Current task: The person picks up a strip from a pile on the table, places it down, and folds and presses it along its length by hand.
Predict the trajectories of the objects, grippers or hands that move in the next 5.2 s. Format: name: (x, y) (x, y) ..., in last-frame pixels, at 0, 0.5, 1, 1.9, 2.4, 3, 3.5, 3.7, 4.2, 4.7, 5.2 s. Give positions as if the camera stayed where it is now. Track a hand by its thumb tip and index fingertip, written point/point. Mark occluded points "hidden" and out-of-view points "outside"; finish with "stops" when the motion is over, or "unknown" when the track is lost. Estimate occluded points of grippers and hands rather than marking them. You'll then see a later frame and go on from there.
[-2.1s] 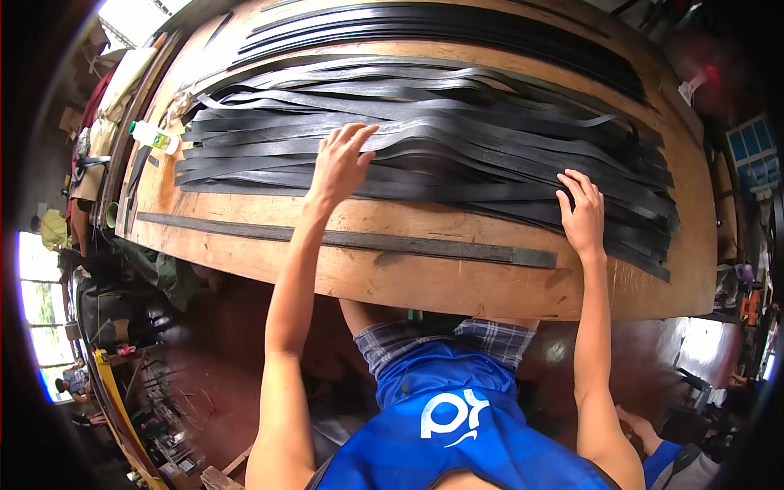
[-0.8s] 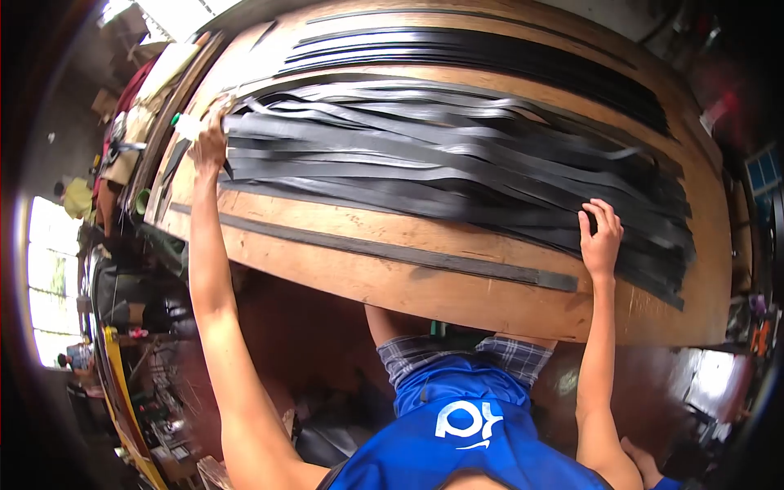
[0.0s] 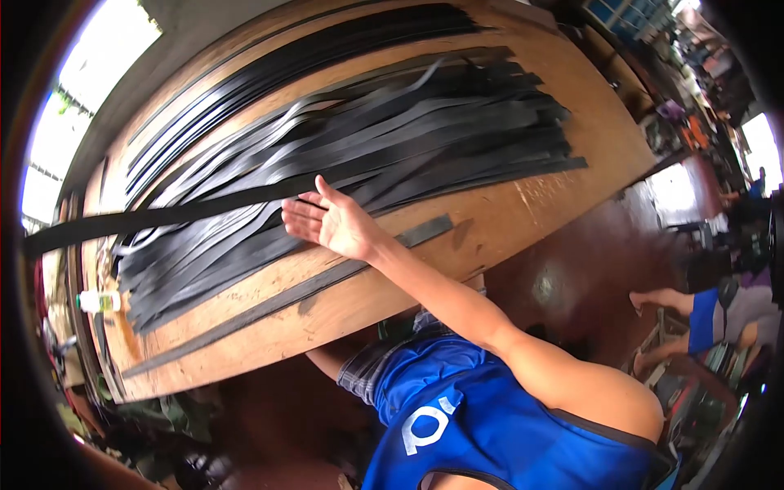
long smooth black leather strip: (270, 192) (309, 233) (405, 276) (445, 275) (466, 270) (255, 376) (266, 371) (269, 368) (286, 338) (282, 334) (343, 305)
right hand: (324, 175)/(298, 194) (566, 116)/(548, 101) (583, 153)/(572, 146) (642, 177)/(613, 149) (656, 166)/(605, 131) (629, 149)/(599, 133) (616, 148)/(598, 136) (627, 151)/(611, 141) (599, 163)/(595, 168) (586, 171)/(589, 168) (559, 194)/(558, 187)

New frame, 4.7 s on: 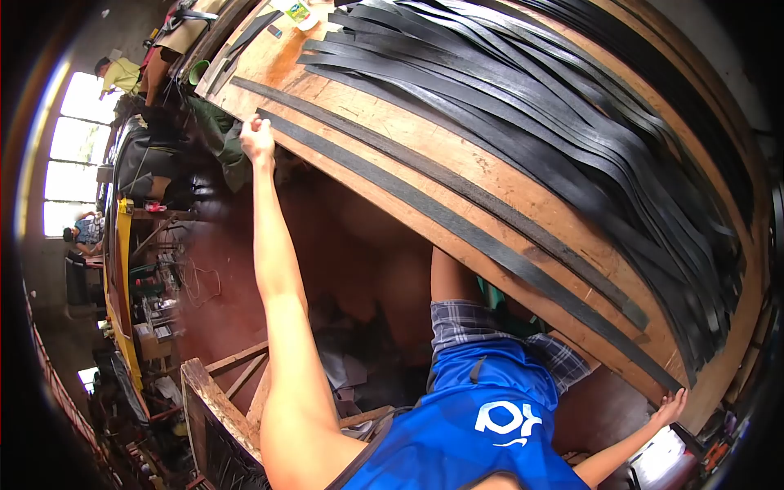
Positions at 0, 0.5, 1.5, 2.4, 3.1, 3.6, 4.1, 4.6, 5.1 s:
long smooth black leather strip: (480, 241) (544, 287) (556, 298) (466, 232) stops
long rough dark grey leather strip: (459, 185) (459, 185) (459, 185) (459, 185) (456, 175) (553, 170) (692, 177) (449, 133) (472, 184)
left hand: (266, 119)/(257, 115) (415, 211)/(429, 194) (508, 275)/(531, 261) (516, 241)/(533, 229) (587, 280)/(594, 265) unknown
right hand: (684, 389)/(685, 388) (672, 385)/(674, 380) (650, 384)/(660, 374) (649, 358)/(658, 347) (652, 330)/(660, 324) (595, 240)/(626, 175) (683, 220)/(680, 205) (698, 328)/(697, 332) (628, 290)/(627, 289)

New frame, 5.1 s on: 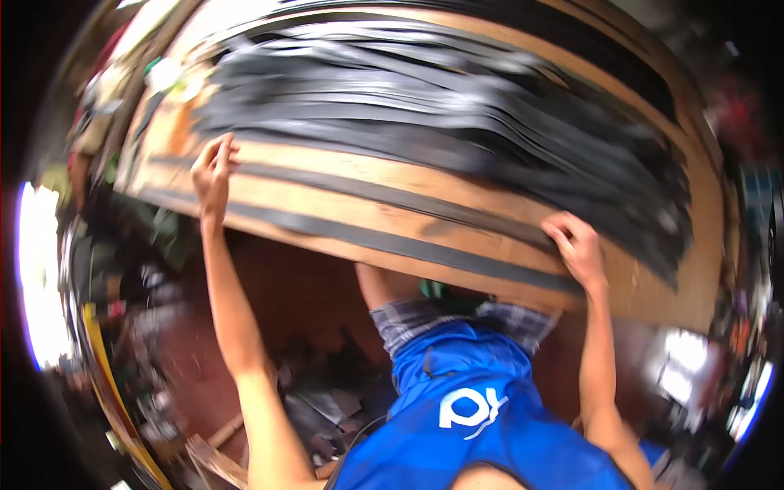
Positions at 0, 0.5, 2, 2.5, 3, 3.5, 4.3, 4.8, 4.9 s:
long smooth black leather strip: (358, 236) (358, 236) (358, 236) (358, 236) (358, 236) (358, 236) (435, 267) (432, 260) (432, 257)
long rough dark grey leather strip: (361, 190) (421, 208) stops
left hand: (226, 147)/(231, 139) (335, 181)/(335, 170) (515, 238)/(522, 229) (513, 239)/(521, 232) (514, 238)/(522, 231) (513, 241)/(522, 230) (527, 288)/(542, 268) (529, 267)/(541, 261) (527, 268)/(539, 261)
right hand: (549, 227)/(548, 227) (604, 236)/(604, 229) (559, 236)/(564, 233) (570, 235)/(577, 233) (606, 249)/(610, 248) (626, 357)/(636, 344) (602, 304)/(609, 288) (611, 294)/(607, 285) (610, 296)/(609, 283)

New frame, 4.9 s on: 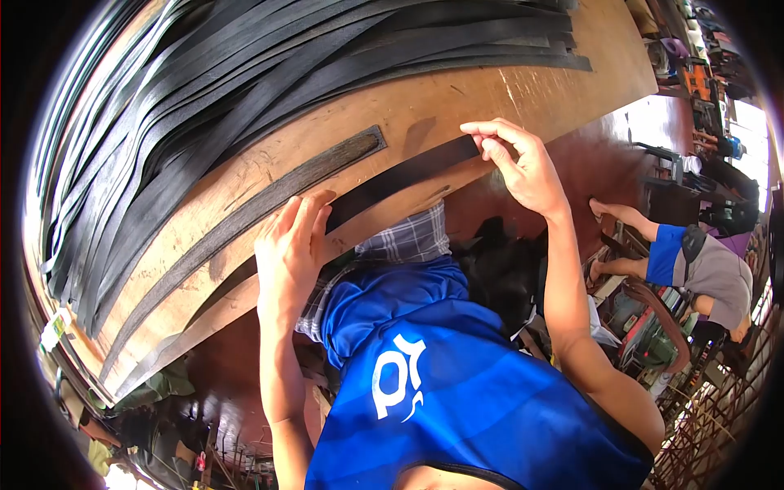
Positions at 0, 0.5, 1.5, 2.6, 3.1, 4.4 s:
long smooth black leather strip: (261, 260) (253, 261) (228, 245) (232, 260) (230, 260) (247, 278)
left hand: (323, 212)/(328, 196) (342, 228)/(328, 196) (248, 238)/(233, 204) (254, 243)/(235, 208) (251, 242)/(234, 208) (258, 246)/(238, 210)
right hand: (478, 145)/(465, 128) (477, 167)/(460, 136) (392, 152)/(375, 125) (394, 152)/(379, 125) (395, 149)/(386, 130) (384, 153)/(377, 143)

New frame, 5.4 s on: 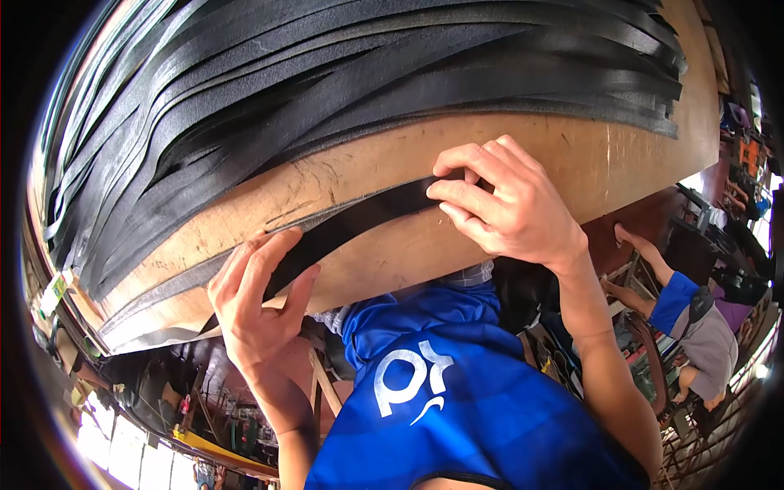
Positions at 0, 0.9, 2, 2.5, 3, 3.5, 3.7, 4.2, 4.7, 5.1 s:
long smooth black leather strip: (277, 279) (274, 284) (280, 276) (272, 270) (271, 266) (265, 275) (267, 275) (268, 278) (271, 262) (272, 263)
left hand: (307, 268)/(290, 233) (315, 264)/(302, 232) (320, 254)/(310, 224) (323, 257)/(313, 225) (320, 258)/(309, 223) (322, 252)/(312, 218) (322, 251)/(312, 218) (328, 253)/(316, 220) (358, 248)/(353, 216) (357, 249)/(350, 214)
right hand: (451, 205)/(447, 193) (432, 210)/(428, 200) (459, 200)/(443, 174) (415, 215)/(400, 198) (413, 214)/(405, 202) (396, 217)/(389, 206) (388, 219)/(380, 208) (395, 221)/(387, 208) (419, 224)/(402, 195) (427, 218)/(415, 191)

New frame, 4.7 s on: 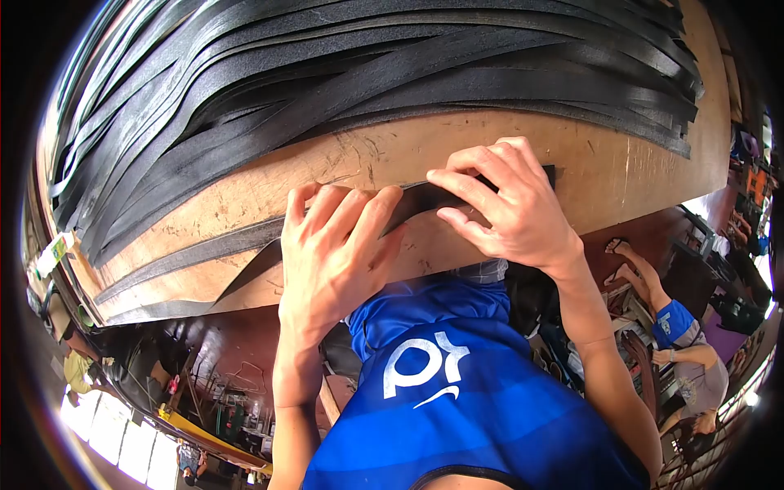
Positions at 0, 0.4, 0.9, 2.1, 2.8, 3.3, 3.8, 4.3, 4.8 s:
long smooth black leather strip: (300, 233) (301, 234) (300, 234) (313, 238) (331, 229) (332, 229) (332, 230) (332, 228) (336, 225)
left hand: (390, 228)/(392, 194) (390, 229)/(390, 191) (390, 231)/(392, 191) (341, 240)/(336, 201) (342, 240)/(337, 202) (344, 246)/(342, 207) (345, 245)/(343, 205) stops
right hand: (452, 210)/(442, 179) (461, 206)/(454, 177) (455, 209)/(447, 179) (495, 196)/(496, 170) (488, 198)/(485, 186) (484, 202)/(484, 188) (479, 200)/(475, 188) (456, 206)/(451, 192) (448, 205)/(444, 194)

